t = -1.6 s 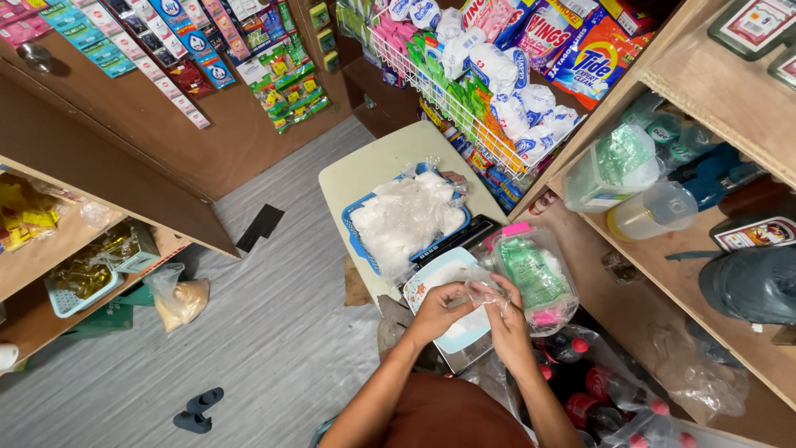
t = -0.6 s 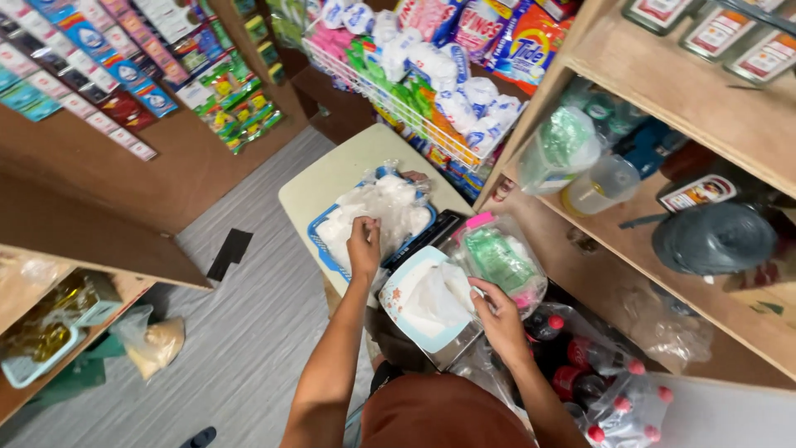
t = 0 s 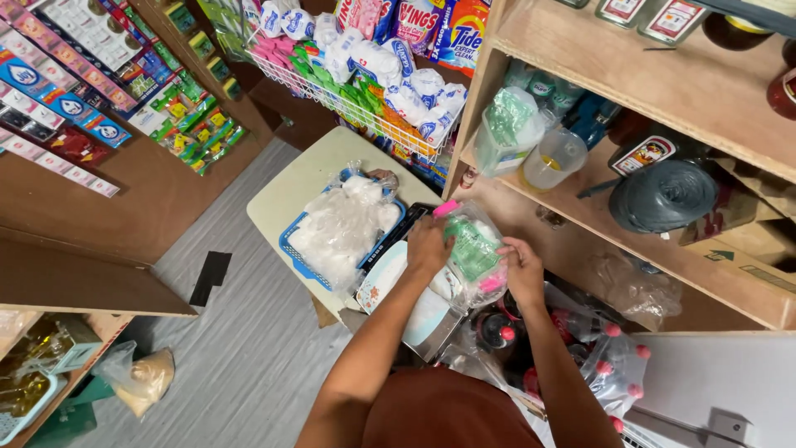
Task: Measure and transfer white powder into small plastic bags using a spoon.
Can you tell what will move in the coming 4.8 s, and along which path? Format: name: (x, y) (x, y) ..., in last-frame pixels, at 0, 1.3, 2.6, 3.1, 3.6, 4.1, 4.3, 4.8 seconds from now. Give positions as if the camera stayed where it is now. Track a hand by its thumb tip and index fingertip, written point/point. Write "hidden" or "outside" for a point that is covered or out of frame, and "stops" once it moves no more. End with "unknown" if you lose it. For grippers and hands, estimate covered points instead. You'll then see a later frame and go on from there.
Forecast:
green pack of plastic bags: (471, 246) (435, 231) (428, 225) (455, 231) (465, 245) stops
small clear plastic bag: hidden hidden (480, 248) (509, 240) (518, 235) (486, 259) (474, 267) (464, 273)
left hand: (452, 237)/(445, 225) (413, 236)/(404, 235) (407, 229)/(400, 231) (433, 226)/(424, 224) (481, 269)/(467, 240) (457, 268)/(459, 263) (451, 266)/(449, 257) (438, 256)/(440, 250)
right hand: (510, 248)/(502, 240) (466, 261)/(467, 244) (475, 254)/(476, 249) (512, 251)/(510, 249) (511, 250)/(510, 249) (519, 246)/(511, 229) (515, 251)/(502, 244) (509, 266)/(499, 259)

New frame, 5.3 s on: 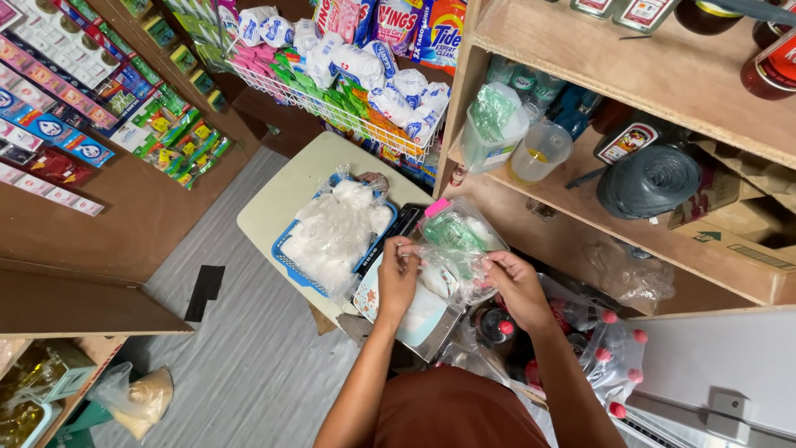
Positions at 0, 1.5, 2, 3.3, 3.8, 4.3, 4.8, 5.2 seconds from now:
small clear plastic bag: (450, 269) (446, 264) (443, 266) (452, 268) (450, 256) (431, 273) (420, 276) (427, 274)
left hand: (416, 256)/(412, 244) (422, 246)/(418, 239) (410, 248)/(406, 242) (442, 274)/(430, 274) (419, 257)/(417, 248) (427, 278)/(416, 263) (415, 281)/(404, 268) (417, 277)/(410, 265)
right hand: (486, 264)/(479, 263) (475, 283)/(469, 257) (473, 269)/(467, 260) (476, 246)/(448, 246) (492, 241)/(495, 228) (441, 268)/(440, 259) (429, 280)/(429, 264) (441, 279)/(438, 260)

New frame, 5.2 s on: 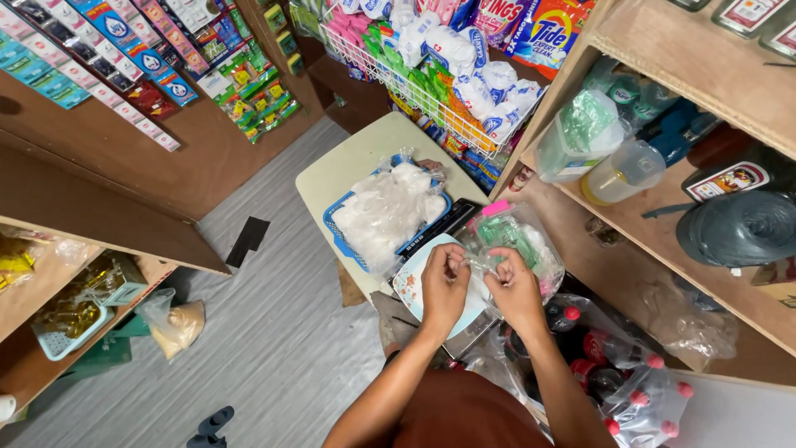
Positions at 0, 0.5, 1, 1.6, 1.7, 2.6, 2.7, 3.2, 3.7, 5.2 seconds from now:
small clear plastic bag: (478, 266) (474, 251) (473, 242) (468, 245) (467, 243) (454, 245) (452, 242) (425, 245) (420, 269) (425, 285)
metal spoon: hidden hidden hidden hidden hidden hidden hidden (484, 295) (470, 280) (482, 277)
left hand: (468, 266)/(464, 254) (434, 236)/(457, 245) (454, 223)/(464, 218) (451, 226)/(457, 217) (448, 227)/(456, 219) (443, 226)/(447, 227) (435, 221)/(440, 220) (412, 226)/(416, 218) (422, 252)/(422, 248) (429, 261)/(432, 256)
right hand: (489, 275)/(491, 255) (496, 256)/(496, 244) (501, 269)/(516, 251) (464, 290)/(470, 271) (460, 292)/(467, 267) (462, 284)/(464, 263) (477, 280)/(478, 261) (489, 304)/(501, 293) (478, 293)/(480, 280) (510, 282)/(501, 284)

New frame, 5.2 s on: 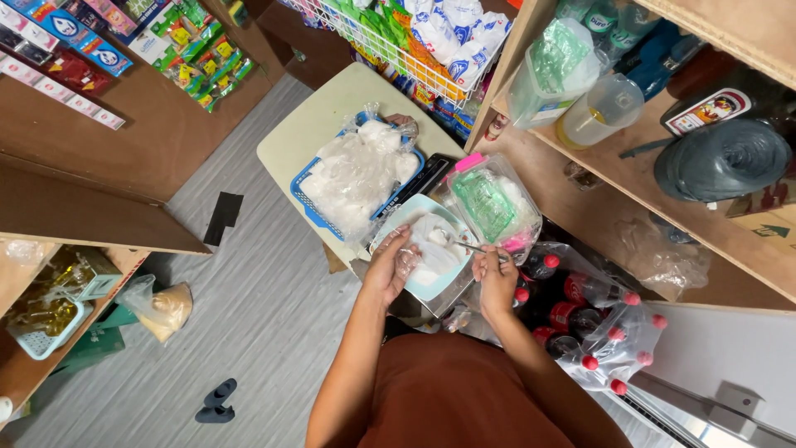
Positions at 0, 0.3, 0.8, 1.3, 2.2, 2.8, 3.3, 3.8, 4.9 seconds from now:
small clear plastic bag: (404, 259) (403, 246) (423, 233) (429, 233) (388, 236) (398, 236) (421, 232) (410, 228) (389, 234)
metal spoon: (463, 244) (482, 243) (470, 245) (455, 247) (451, 250) (465, 239) (462, 238) (477, 230) (448, 248)
left hand: (405, 234)/(409, 227) (391, 220)/(396, 220) (401, 207)/(407, 206) (412, 209)/(419, 209) (368, 218)/(375, 215) (380, 216)/(385, 215) (403, 209)/(413, 208) (390, 209)/(398, 208) (370, 218)/(378, 215)
right hand: (492, 247)/(483, 249) (513, 246)/(505, 251) (508, 243)/(500, 249) (468, 261)/(466, 253) (461, 246)/(456, 248) (495, 243)/(486, 243) (490, 242)/(484, 240) (507, 240)/(500, 238) (473, 246)/(464, 248)

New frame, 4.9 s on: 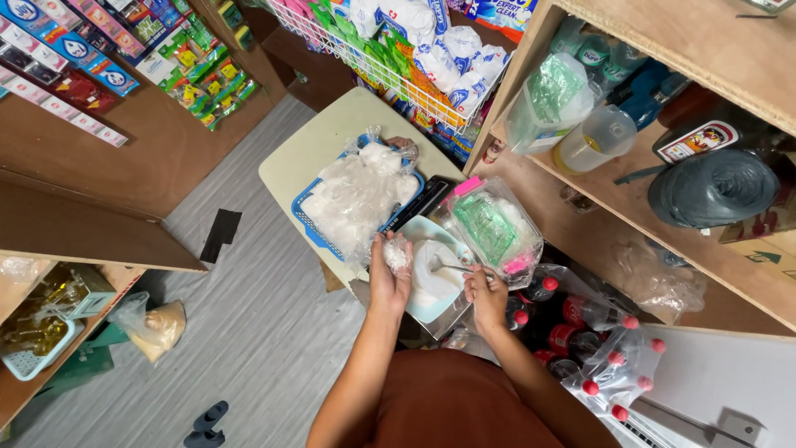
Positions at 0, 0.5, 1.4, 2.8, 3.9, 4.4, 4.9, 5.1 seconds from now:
small clear plastic bag: (396, 254) (416, 253) (412, 248) (401, 248) (396, 253) (398, 257) (407, 255) (415, 253)
metal spoon: (453, 268) (490, 267) (488, 246) (482, 259) (453, 267) (455, 269) (486, 262) (486, 261)
left hand: (376, 237)/(384, 235) (398, 235)/(406, 232) (392, 233)/(403, 229) (383, 233)/(392, 230) (376, 236)/(384, 232) (379, 240)/(387, 237) (387, 237)/(396, 235) (396, 235)/(404, 232)
right hand: (478, 266)/(468, 268) (521, 268)/(511, 270) (520, 258)/(511, 254) (515, 261)/(506, 262) (470, 270)/(467, 266) (475, 263)/(468, 265) (520, 265)/(513, 266) (523, 264)/(515, 263)

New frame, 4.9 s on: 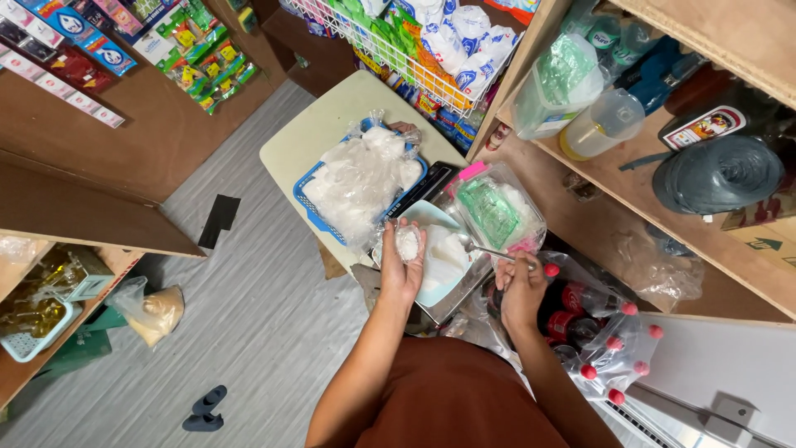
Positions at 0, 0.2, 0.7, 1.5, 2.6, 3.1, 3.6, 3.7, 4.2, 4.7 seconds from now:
small clear plastic bag: (407, 243) (415, 241) (416, 244) (398, 257) (396, 256) (396, 256) (405, 250) (408, 248) stops
metal spoon: (486, 250) (486, 250) (457, 246) (450, 257) (459, 244) (451, 246) (486, 245) (486, 246) (445, 256) (454, 257)
right hand: (520, 253)/(513, 254) (524, 252)/(516, 252) (488, 262)/(484, 258) (467, 256)/(457, 254) (467, 244)/(463, 239) (469, 243)/(460, 251) (510, 247)/(503, 244) (514, 248)/(504, 243) (464, 271)/(460, 262) (456, 257)/(462, 247)

